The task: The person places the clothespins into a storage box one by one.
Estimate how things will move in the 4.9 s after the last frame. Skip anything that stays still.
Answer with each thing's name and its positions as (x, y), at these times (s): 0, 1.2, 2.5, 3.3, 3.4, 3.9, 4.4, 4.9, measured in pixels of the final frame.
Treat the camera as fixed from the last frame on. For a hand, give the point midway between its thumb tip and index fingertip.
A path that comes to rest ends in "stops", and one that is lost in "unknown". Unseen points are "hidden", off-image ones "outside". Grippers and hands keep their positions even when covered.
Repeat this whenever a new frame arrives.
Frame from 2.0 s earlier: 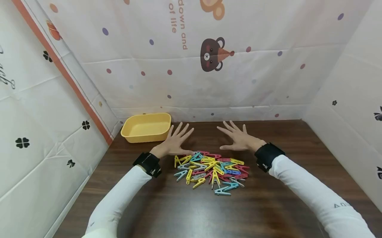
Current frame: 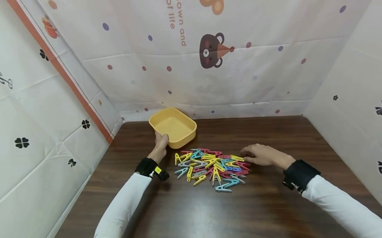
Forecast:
yellow plastic storage box: (173, 128) (204, 132) (206, 135) stops
yellow clothespin: (237, 159) (237, 159) (232, 158) (214, 112) (207, 112) (205, 120) (202, 127) (202, 127)
left hand: (163, 135) (189, 132) (190, 131) (190, 131) (190, 132) (188, 134) (189, 134) (191, 133)
right hand: (244, 158) (242, 168) (237, 161) (218, 115) (212, 116) (207, 126) unknown

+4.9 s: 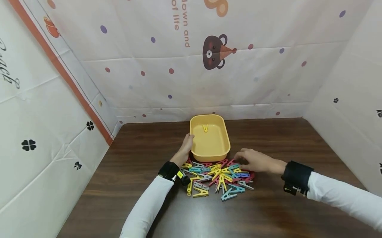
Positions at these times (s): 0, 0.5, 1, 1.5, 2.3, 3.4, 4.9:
red clothespin: hidden hidden (234, 160) (233, 133) hidden (211, 128) (211, 128)
red clothespin: hidden hidden hidden hidden hidden (250, 178) (211, 120)
right hand: (238, 165) (238, 166) (237, 165) (238, 137) (211, 121) (251, 181) (212, 119)

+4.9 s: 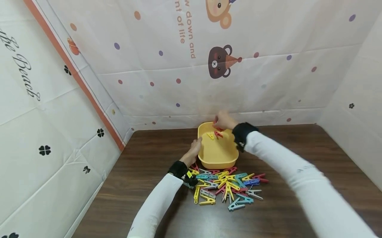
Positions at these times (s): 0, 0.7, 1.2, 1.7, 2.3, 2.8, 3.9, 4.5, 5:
red clothespin: (218, 127) (219, 134) (220, 140) stops
blue clothespin: (251, 182) (251, 182) (251, 182) (251, 182) (248, 185) (246, 167) hidden (219, 137) (219, 137)
right hand: (218, 126) (219, 133) (236, 156) (256, 183) (252, 189) (248, 170) (218, 135) (245, 163) (260, 187)

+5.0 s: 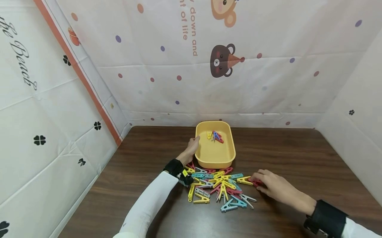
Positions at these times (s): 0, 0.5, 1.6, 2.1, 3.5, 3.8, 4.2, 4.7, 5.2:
red clothespin: (257, 181) (256, 168) hidden (214, 139) stops
yellow clothespin: (244, 180) (244, 180) (244, 180) (244, 180) (224, 127) (210, 116) (214, 131) stops
right hand: (256, 189) (254, 173) (218, 136) (248, 169) (230, 132) (216, 121) (218, 134) (221, 129) (251, 199)

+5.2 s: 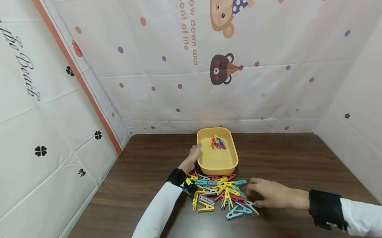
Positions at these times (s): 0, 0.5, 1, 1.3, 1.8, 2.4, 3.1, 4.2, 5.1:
red clothespin: (238, 198) (238, 198) (242, 193) (245, 193) (223, 137) (221, 139) stops
right hand: (253, 203) (242, 204) (245, 196) (251, 196) (228, 141) (215, 135) (240, 144) unknown

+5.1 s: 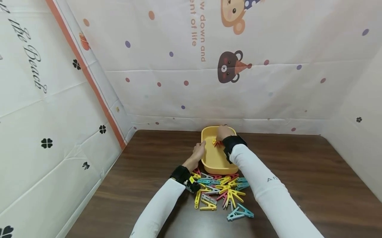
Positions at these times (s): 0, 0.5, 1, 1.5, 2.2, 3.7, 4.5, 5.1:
teal clothespin: (245, 212) (245, 212) (245, 212) (245, 213) (255, 187) (221, 143) stops

